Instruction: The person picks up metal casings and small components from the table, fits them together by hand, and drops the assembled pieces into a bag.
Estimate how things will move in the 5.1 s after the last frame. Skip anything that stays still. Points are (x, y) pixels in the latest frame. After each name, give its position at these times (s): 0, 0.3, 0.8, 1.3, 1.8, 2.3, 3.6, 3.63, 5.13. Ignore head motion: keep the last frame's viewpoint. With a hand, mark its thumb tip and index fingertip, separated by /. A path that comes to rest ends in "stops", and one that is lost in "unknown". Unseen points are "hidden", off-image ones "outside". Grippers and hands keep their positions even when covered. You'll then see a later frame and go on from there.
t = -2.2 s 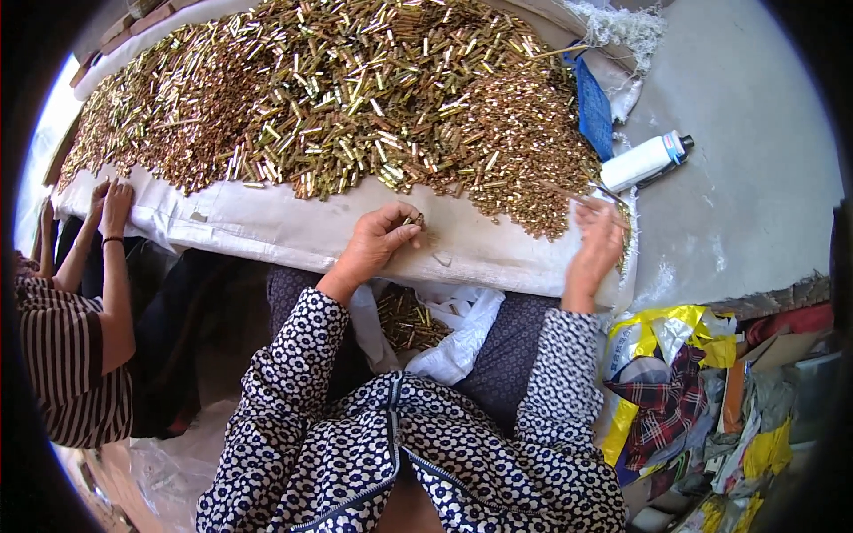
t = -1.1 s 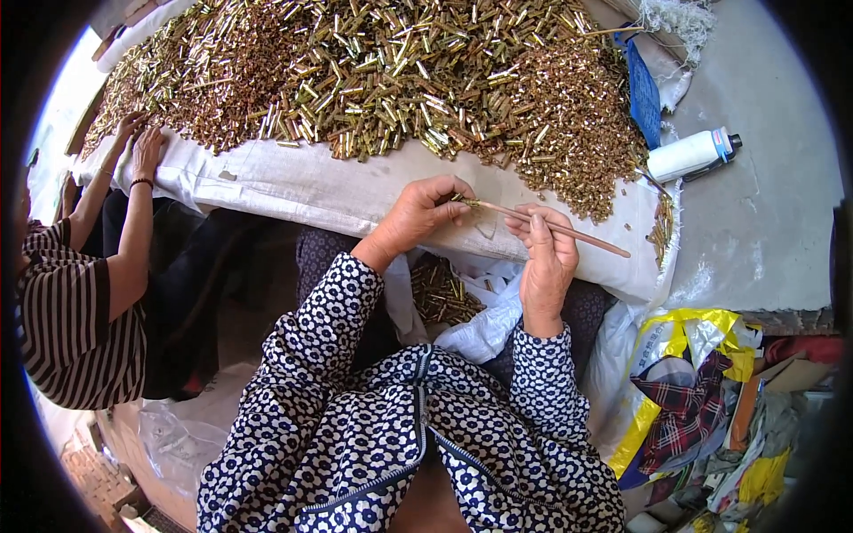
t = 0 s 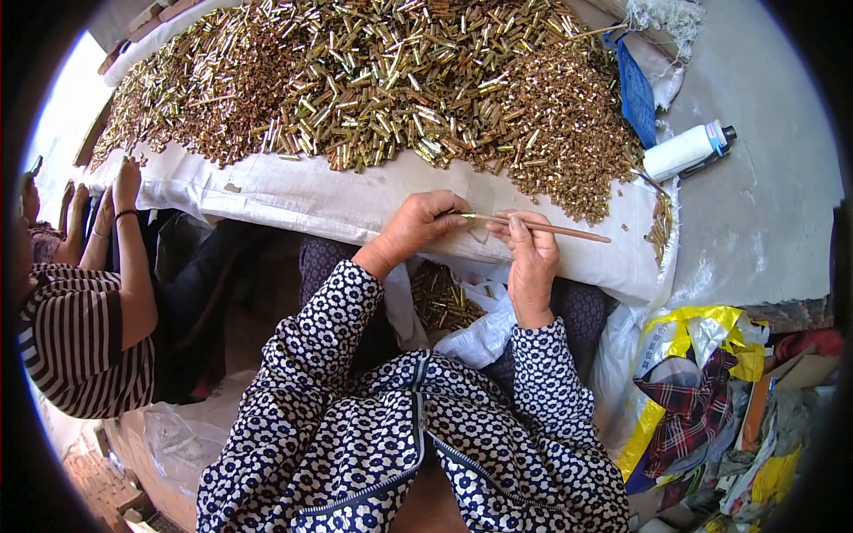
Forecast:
thin wooden stick: (544, 227) (532, 208) (594, 203) (590, 174) stops
left hand: (462, 221)/(464, 212) (462, 223)/(464, 213) (460, 215)/(460, 210) (452, 213)/(453, 210) (458, 212)/(458, 207) (459, 214)/(462, 209) (461, 218)/(463, 210) (462, 219)/(463, 211) (442, 156)/(448, 149)
right hand: (516, 219)/(508, 212) (494, 209)/(491, 209) (557, 197)/(550, 197) (549, 194)/(557, 185) (533, 201)/(532, 197) (491, 214)/(492, 207) (472, 219)/(474, 212) (471, 220)/(474, 213) (543, 221)/(543, 214)

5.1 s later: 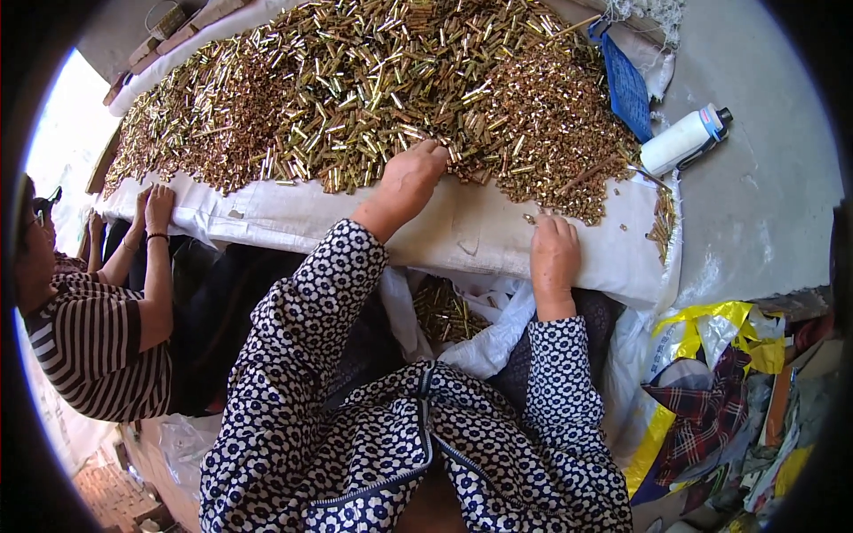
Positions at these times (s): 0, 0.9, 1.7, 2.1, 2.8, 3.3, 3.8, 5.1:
brass tube casing: (444, 151) (441, 231) (457, 239) (467, 246) hidden hidden hidden hidden
brass tube casing: hidden (430, 193) (430, 193) (430, 193) (430, 204) (436, 230) (443, 234) (444, 223)
small copper cone insert: hidden hidden hidden hidden (474, 233) (461, 232) (455, 237) (460, 225)
left hand: (434, 171)/(439, 163) (429, 223)/(433, 221) (453, 236)/(452, 232) (460, 236)/(463, 227) (428, 212)/(427, 206) (434, 233)/(435, 229) (435, 232)/(438, 229) (438, 215)/(440, 215)
right hand: (540, 228)/(539, 221) (461, 241)/(461, 231) (465, 248)/(465, 238) (532, 221)/(535, 212) (472, 230)/(474, 229) (464, 237)/(465, 228) (461, 244)/(459, 236) (466, 228)/(467, 219)

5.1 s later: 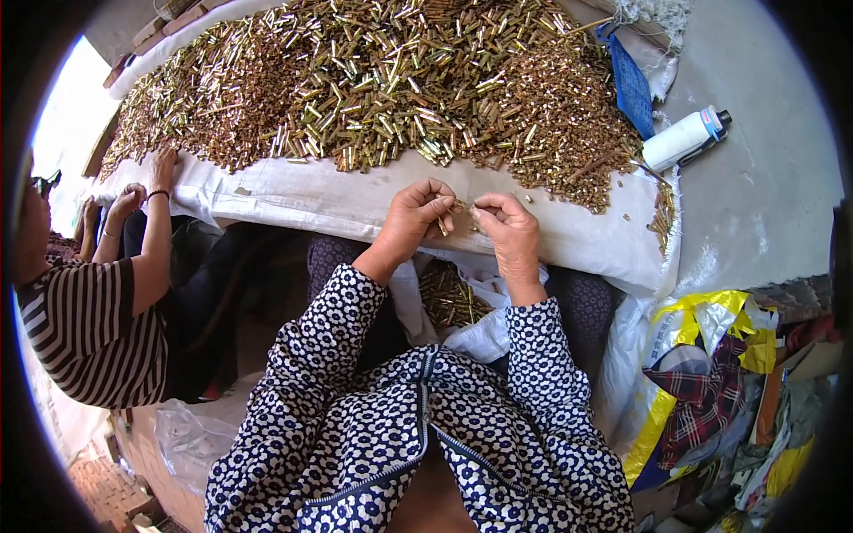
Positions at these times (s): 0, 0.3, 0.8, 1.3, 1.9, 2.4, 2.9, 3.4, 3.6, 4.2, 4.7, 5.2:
brass tube casing: (457, 204) (455, 204) (457, 218) (457, 215) (449, 218) (444, 220) (438, 223) hidden hidden hidden hidden hidden
brass tube casing: (443, 227) (440, 228) (439, 237) (437, 235) (432, 238) (428, 240) (423, 243) hidden hidden hidden hidden hidden
brass tube casing: hidden hidden hidden hidden hidden hidden hidden hidden hidden (430, 191) (444, 213) (453, 216)
left hand: (450, 197)/(451, 198) (447, 198)/(449, 200) (450, 211)/(453, 213) (449, 206)/(452, 212) (446, 210)/(445, 208) (433, 199)/(434, 198) (434, 210)/(438, 221) (438, 142)/(439, 138) (432, 140)/(435, 137) (423, 196)/(422, 191) (439, 220)/(440, 212) (445, 216)/(447, 212)
right hand: (476, 212)/(477, 203) (469, 215)/(470, 204) (470, 227)/(472, 220) (464, 226)/(469, 217) (477, 219)/(472, 214) (475, 218)/(474, 210) (482, 217)/(479, 210) (494, 210)/(492, 204) (495, 211)/(492, 204) (477, 218)/(477, 210) (466, 219)/(466, 211) (469, 224)/(468, 216)

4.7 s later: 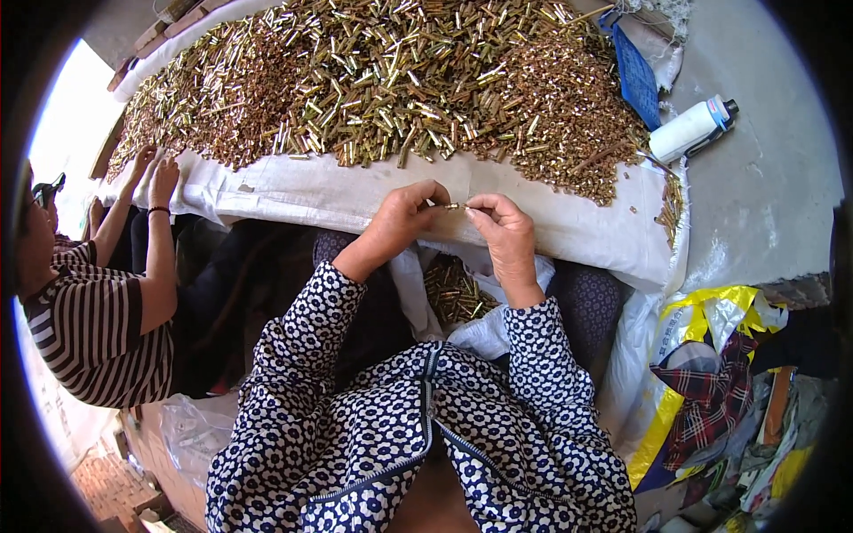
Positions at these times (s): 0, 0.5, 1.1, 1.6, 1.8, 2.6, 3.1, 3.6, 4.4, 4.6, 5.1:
brass tube casing: (446, 207) (455, 209) (485, 223) hidden hidden hidden hidden hidden hidden hidden hidden
brass tube casing: hidden hidden hidden hidden hidden (454, 180) (451, 201) (456, 209) hidden hidden hidden
brass tube casing: hidden hidden hidden hidden hidden hidden (445, 163) (445, 163) (445, 163) (450, 163) (454, 196)
left hand: (442, 214)/(443, 205) (447, 209)/(449, 205) (471, 224)/(474, 218) (416, 153)/(420, 152) (423, 164)/(427, 162) (445, 185)/(453, 162) (446, 192)/(451, 190) (450, 198)/(455, 201) (465, 234)/(469, 219) (441, 174)/(445, 168) (446, 202)/(449, 193)
right hand: (469, 212)/(468, 204) (471, 217)/(470, 209) (546, 198)/(550, 187) (540, 191)/(540, 187) (520, 197)/(519, 192) (484, 209)/(481, 202) (473, 215)/(474, 206) (471, 219)/(473, 212) (546, 190)/(545, 179) (544, 185)/(543, 178) (494, 207)/(493, 202)

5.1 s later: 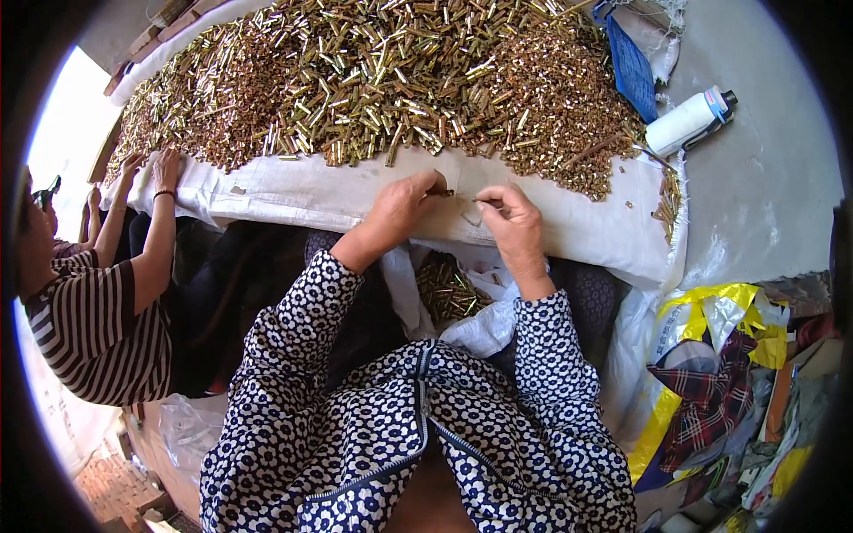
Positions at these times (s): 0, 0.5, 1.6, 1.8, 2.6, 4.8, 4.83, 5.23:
brass tube casing: (443, 193) (451, 208) hidden hidden hidden hidden hidden hidden
brass tube casing: hidden hidden hidden (407, 156) (410, 197) hidden hidden hidden
brass tube casing: hidden hidden hidden hidden hidden (428, 175) (427, 176) (438, 201)
small copper cone insert: hidden hidden hidden hidden hidden (507, 186) (501, 189) (455, 201)
left hand: (436, 200)/(439, 190) (445, 209)/(446, 204) (393, 156)/(385, 152) (403, 162)/(400, 154) (423, 190)/(422, 189) (420, 175)/(421, 167) (418, 178)/(419, 170) (433, 210)/(436, 199)
right hand: (484, 203)/(483, 199) (470, 217)/(470, 212) (529, 176)/(531, 172) (520, 180)/(521, 176) (458, 208)/(459, 198) (510, 192)/(509, 185) (503, 194)/(503, 186) (458, 209)/(459, 197)

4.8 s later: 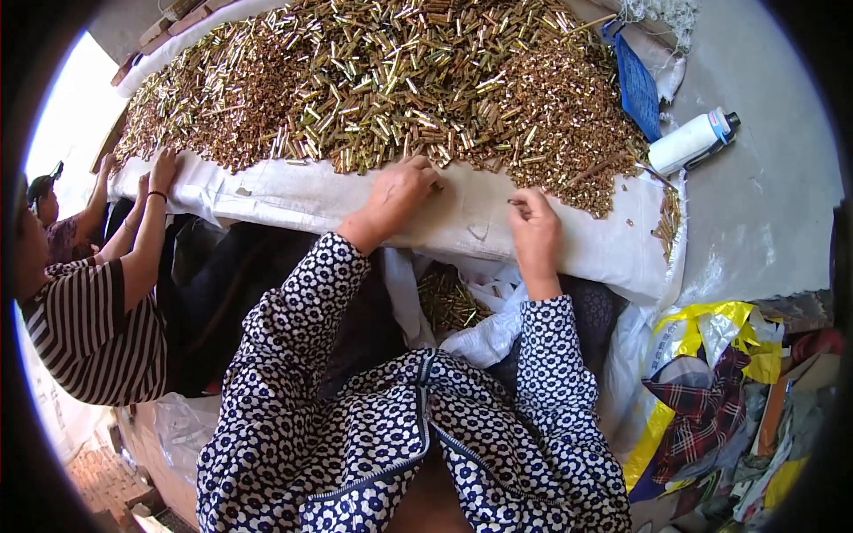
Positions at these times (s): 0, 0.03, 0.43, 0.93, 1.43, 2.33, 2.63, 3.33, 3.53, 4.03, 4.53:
brass tube casing: (436, 187) (435, 187) (445, 213) (449, 217) (481, 232) hidden hidden hidden hidden hidden hidden
brass tube casing: hidden hidden hidden hidden hidden (424, 166) (434, 198) (444, 210) (445, 210) (451, 215) (453, 218)
small copper cone insert: (513, 201) (507, 204) (462, 214) (459, 220) hidden hidden hidden hidden hidden hidden hidden
left hand: (428, 186)/(429, 178) (426, 189)/(427, 182) (440, 222)/(443, 211) (442, 217)/(442, 214) (459, 235)/(467, 227) (437, 173)/(436, 162) (430, 191)/(436, 188) (435, 203)/(440, 202) (436, 202)/(440, 204) (439, 204)/(443, 205) (444, 210)/(448, 212)
right hand: (515, 207)/(515, 200) (508, 209)/(508, 201) (465, 222)/(466, 210) (463, 228)/(463, 219) (511, 206)/(513, 194) (515, 198)/(515, 192) (462, 218)/(463, 211) (462, 224)/(461, 215) (463, 224)/(463, 217) (469, 225)/(468, 217) (468, 232)/(470, 226)

